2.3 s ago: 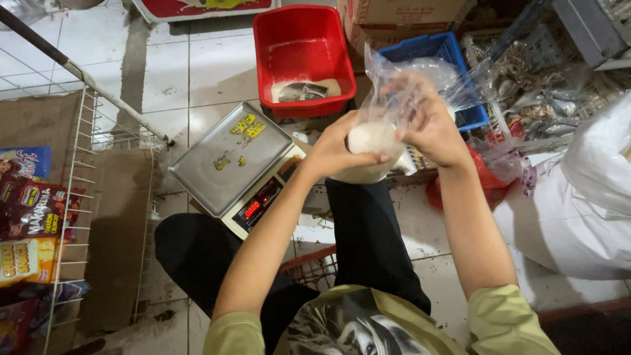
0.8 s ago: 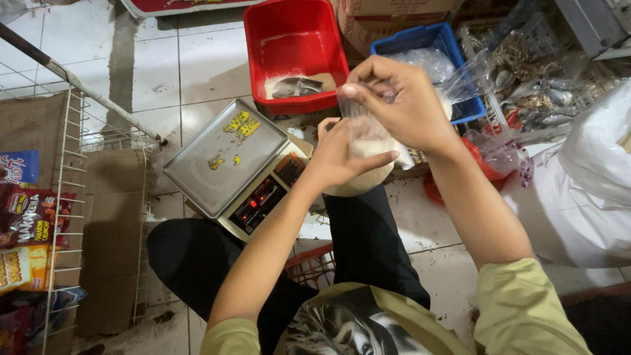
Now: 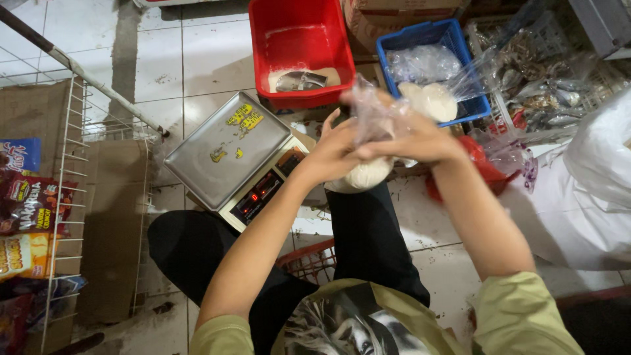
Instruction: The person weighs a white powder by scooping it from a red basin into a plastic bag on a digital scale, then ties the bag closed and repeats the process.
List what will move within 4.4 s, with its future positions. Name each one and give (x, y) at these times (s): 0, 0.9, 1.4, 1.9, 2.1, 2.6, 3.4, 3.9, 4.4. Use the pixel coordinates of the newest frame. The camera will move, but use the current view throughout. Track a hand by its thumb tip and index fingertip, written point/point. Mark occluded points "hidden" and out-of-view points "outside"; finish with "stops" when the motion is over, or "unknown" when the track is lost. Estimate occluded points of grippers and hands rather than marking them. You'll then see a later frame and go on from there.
clear plastic bag of white powder: (365, 166) (369, 165) (371, 162) (382, 164) (389, 167) (385, 167) (367, 163) stops
left hand: (374, 152)/(382, 141) (373, 149)/(372, 135) (372, 146)/(373, 135) (384, 153)/(381, 143) (388, 155)/(387, 146) (383, 150)/(376, 147) (380, 131)/(374, 126) (385, 128)/(373, 126) (385, 129)/(374, 126)
right hand: (362, 151)/(346, 102) (392, 112)/(387, 133) (399, 127)/(413, 97) (398, 126)/(405, 132) (369, 124)/(372, 125) (333, 147)/(318, 146) (352, 162)/(364, 150) (377, 159)/(391, 144) (394, 156)/(400, 155)

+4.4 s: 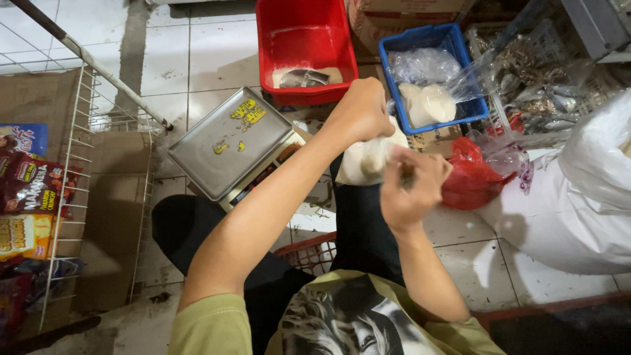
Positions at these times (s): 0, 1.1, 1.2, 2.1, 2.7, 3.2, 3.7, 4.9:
left hand: (383, 127)/(372, 124) (386, 130)/(373, 126) (385, 131)/(373, 127) (389, 134)/(384, 129) (388, 131)/(382, 125) (390, 134)/(385, 128) (390, 136)/(383, 128) (381, 139)/(377, 133)
right hand: (391, 153)/(396, 152) (374, 160)/(385, 147) (389, 157)/(394, 146) (385, 157)/(387, 146) (383, 155)/(394, 142) (382, 152)/(387, 145) (384, 170)/(414, 160) (374, 160)/(381, 156)

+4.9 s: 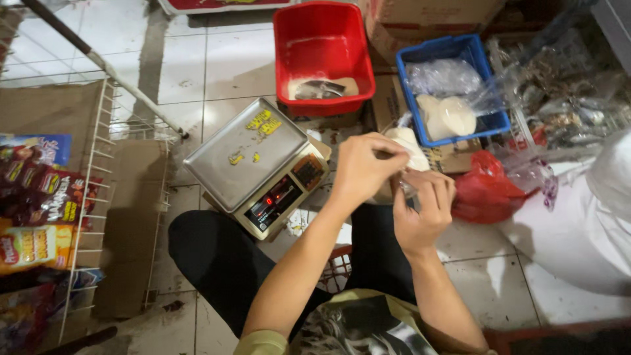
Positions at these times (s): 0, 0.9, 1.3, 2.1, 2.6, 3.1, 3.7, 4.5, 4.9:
clear plastic bag of white powder: (386, 185) (409, 188) (413, 192) (412, 189) (413, 194) (410, 188) (398, 180) (405, 177) (405, 177)
left hand: (405, 157)/(401, 150) (419, 179)/(417, 173) (420, 192)/(417, 182) (425, 184)/(425, 171) (422, 193)/(420, 179) (415, 186)/(410, 180) (406, 177)/(401, 172) (413, 177)/(411, 167) (411, 177)/(411, 169)
right hand: (398, 178)/(406, 175) (438, 172)/(439, 172) (441, 171)/(436, 170) (436, 183)/(431, 161) (436, 188)/(427, 171) (428, 182)/(424, 170) (418, 176)/(417, 162) (422, 179)/(423, 169) (419, 182)/(423, 166)

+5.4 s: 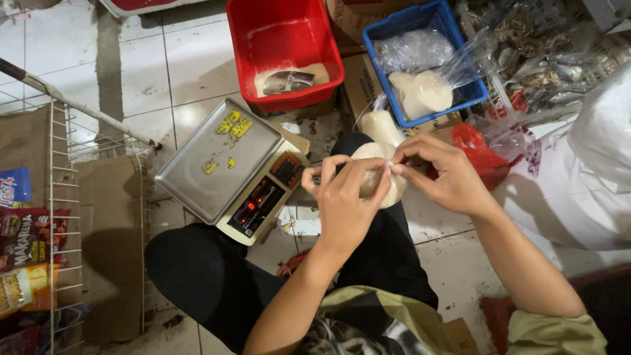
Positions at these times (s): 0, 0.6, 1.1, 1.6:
right hand: (398, 171)/(397, 161) (398, 173)/(392, 162) (401, 171)/(392, 158) (424, 149)/(422, 138)

